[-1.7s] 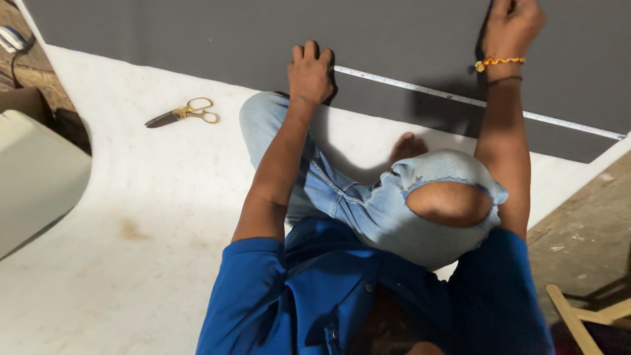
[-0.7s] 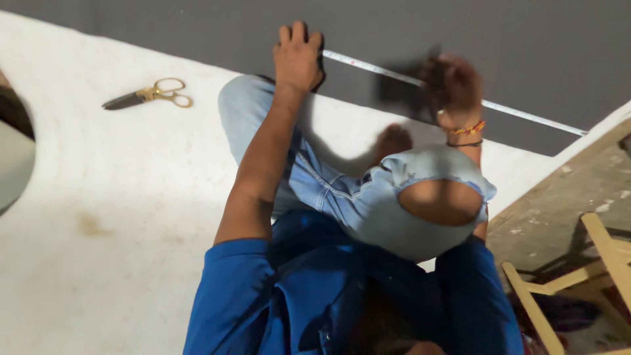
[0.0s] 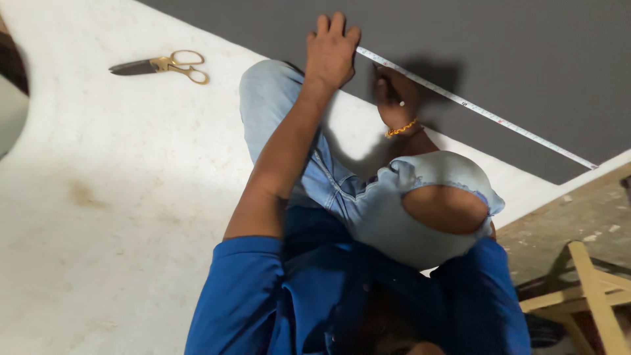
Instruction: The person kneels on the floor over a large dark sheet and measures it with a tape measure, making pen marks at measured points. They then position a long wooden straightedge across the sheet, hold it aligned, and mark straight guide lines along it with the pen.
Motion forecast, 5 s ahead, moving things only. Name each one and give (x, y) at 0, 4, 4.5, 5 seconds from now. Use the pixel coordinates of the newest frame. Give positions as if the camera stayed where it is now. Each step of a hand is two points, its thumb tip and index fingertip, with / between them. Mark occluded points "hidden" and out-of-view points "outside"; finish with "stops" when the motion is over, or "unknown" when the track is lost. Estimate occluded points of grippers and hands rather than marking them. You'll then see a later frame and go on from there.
yellow tape measure with white blade: (463, 103) hidden hidden (251, 12)
black pen with white end: (392, 91) outside outside outside
right hand: (381, 78)/(379, 71) outside outside (290, 9)/outside

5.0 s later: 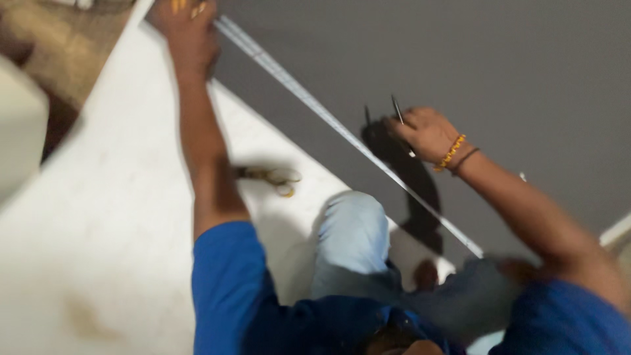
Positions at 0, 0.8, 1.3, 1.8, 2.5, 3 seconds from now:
yellow tape measure with white blade: (330, 120) (419, 175) (515, 75) (545, 44) (540, 37) (543, 37)
black pen with white end: (401, 120) (526, 259) (537, 193) (514, 191) (495, 199) (504, 200)
left hand: (203, 28)/(213, 7) (341, 91)/(338, 85) (465, 36)/(457, 27) outside outside outside
right hand: (399, 133)/(389, 122) (520, 252)/(523, 248) (537, 187)/(555, 186) (511, 187)/(522, 185) (493, 196)/(497, 191) (501, 196)/(506, 192)

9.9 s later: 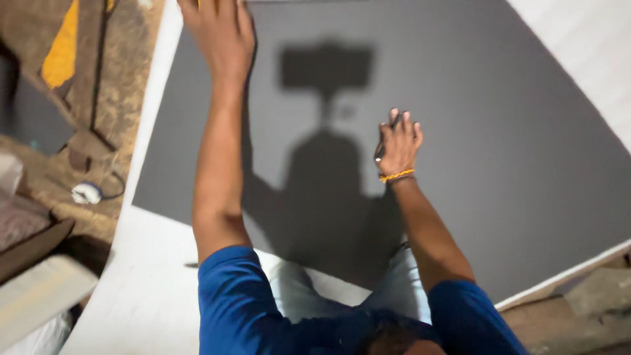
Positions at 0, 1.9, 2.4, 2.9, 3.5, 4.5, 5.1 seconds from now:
yellow tape measure with white blade: hidden (229, 159) (237, 160) (210, 209) (214, 196) (224, 187) (222, 187)
black pen with white end: (386, 139) (233, 188) (245, 181) (268, 177) (260, 169) (268, 180) (280, 159)
right hand: (385, 135)/(383, 121) (233, 189)/(213, 185) (242, 183)/(226, 176) (266, 168)/(243, 161) (258, 163)/(238, 161) (260, 167)/(239, 161) (266, 158)/(259, 155)

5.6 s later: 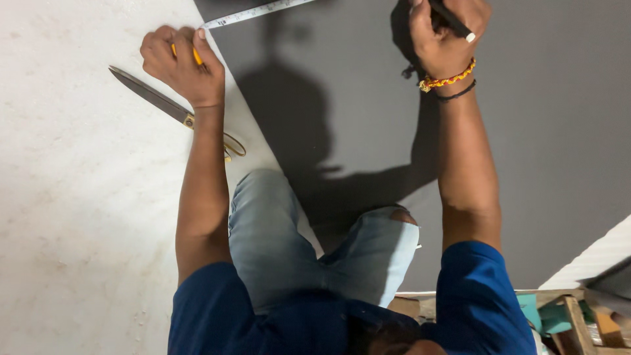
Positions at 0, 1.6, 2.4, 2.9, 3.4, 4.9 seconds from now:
yellow tape measure with white blade: (254, 13) outside outside outside (431, 9) (417, 245)
black pen with white end: (451, 19) hidden hidden outside (530, 147) (353, 264)
left hand: (198, 30)/(194, 32) (177, 26)/(173, 37) (172, 26)/(167, 33) (213, 25)/(190, 12) (293, 86)/(288, 83) (363, 255)/(363, 253)

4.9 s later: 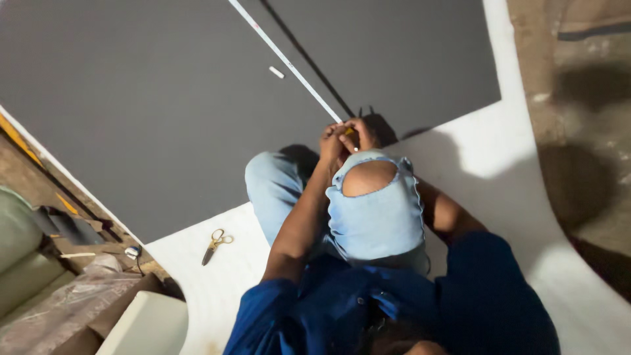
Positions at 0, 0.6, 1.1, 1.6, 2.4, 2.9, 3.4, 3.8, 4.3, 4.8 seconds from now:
yellow tape measure with white blade: (291, 67) (388, 97) (402, 127) (401, 137) (405, 136) (403, 136) (395, 106) (393, 90) (402, 125) (403, 129)
black pen with white end: (358, 130) (437, 175) (437, 184) (435, 198) (434, 189) (433, 186) (431, 181) (434, 178) (434, 182) (433, 183)
left hand: (344, 118)/(345, 117) (400, 104)/(393, 109) (396, 118)/(388, 98) (407, 140)/(392, 96) (403, 131)/(391, 95) (405, 130)/(391, 92) (402, 129)/(393, 91) (407, 130)/(395, 87) (409, 139)/(393, 94) (411, 144)/(392, 95)
right hand: (341, 138)/(347, 125) (415, 172)/(422, 171) (424, 174)/(428, 181) (421, 184)/(425, 188) (423, 180)/(428, 184) (420, 176)/(425, 181) (422, 171)/(424, 176) (423, 168)/(428, 174) (421, 175)/(426, 180) (422, 177)/(426, 182)

